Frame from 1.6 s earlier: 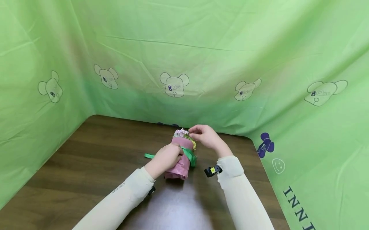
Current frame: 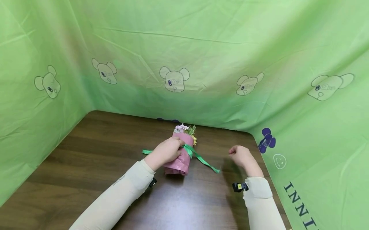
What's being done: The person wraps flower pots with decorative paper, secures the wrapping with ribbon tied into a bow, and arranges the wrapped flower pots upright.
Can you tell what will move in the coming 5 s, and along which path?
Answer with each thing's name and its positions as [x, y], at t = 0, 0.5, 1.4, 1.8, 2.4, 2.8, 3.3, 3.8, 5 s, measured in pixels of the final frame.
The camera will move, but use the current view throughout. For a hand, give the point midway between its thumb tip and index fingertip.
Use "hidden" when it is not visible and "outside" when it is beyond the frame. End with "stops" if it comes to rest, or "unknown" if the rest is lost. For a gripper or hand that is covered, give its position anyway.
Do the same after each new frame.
green ribbon: [190, 149] [187, 148] [182, 144] [179, 144] stops
left hand: [186, 150] [186, 149] [184, 147] [179, 146] [178, 143] [178, 138] [176, 146] [177, 148] [175, 140]
right hand: [232, 155] [194, 146] [187, 146] [186, 146] [185, 146] [185, 146] [185, 146] [185, 145] [190, 146]

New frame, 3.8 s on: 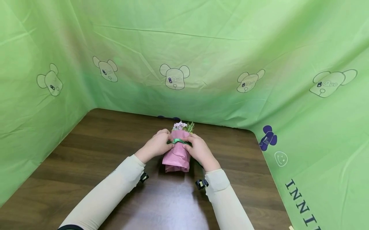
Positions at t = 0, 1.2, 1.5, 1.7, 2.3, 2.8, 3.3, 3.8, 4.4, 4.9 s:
flower pot wrapped in pink paper: [179, 150] [179, 149] [180, 149] [179, 149] [180, 149] [179, 148] [177, 148] [176, 149] [176, 154] [178, 160]
green ribbon: [179, 141] [178, 140] [179, 140] [178, 141] [178, 142] [178, 141] [178, 142] [177, 143] [176, 149] [178, 155]
left hand: [177, 145] [175, 138] [175, 138] [176, 138] [171, 139] [167, 137] [162, 136] [157, 138] [154, 148] [153, 157]
right hand: [186, 143] [190, 144] [191, 145] [192, 145] [195, 147] [198, 145] [199, 147] [199, 150] [202, 153] [205, 158]

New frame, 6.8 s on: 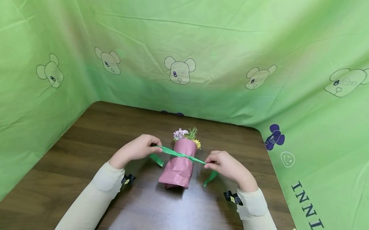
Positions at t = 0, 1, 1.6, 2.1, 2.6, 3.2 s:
left hand: [164, 152] [162, 145] [173, 135] [179, 140] [182, 144] unknown
right hand: [209, 168] [211, 158] [205, 150] [204, 147] [199, 146] unknown

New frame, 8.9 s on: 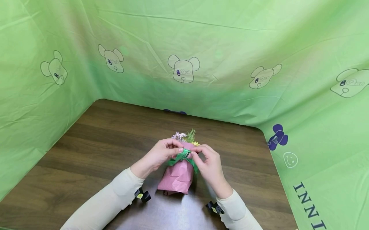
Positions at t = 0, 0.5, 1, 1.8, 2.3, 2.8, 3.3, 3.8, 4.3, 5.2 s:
left hand: [186, 150] [183, 150] [181, 150] [175, 149] [172, 148] [171, 149] [170, 150] [169, 150] stops
right hand: [194, 153] [198, 153] [199, 155] [204, 158] [206, 161] [208, 162] [209, 163] [210, 165] stops

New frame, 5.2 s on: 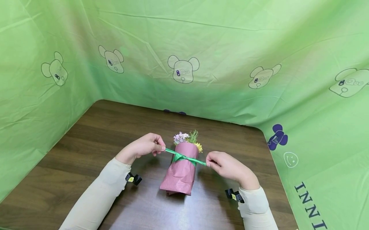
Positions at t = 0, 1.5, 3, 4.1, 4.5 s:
left hand: [167, 150] [167, 152] [173, 156] [178, 167] [180, 162]
right hand: [212, 166] [211, 168] [204, 160] [192, 167] [194, 162]

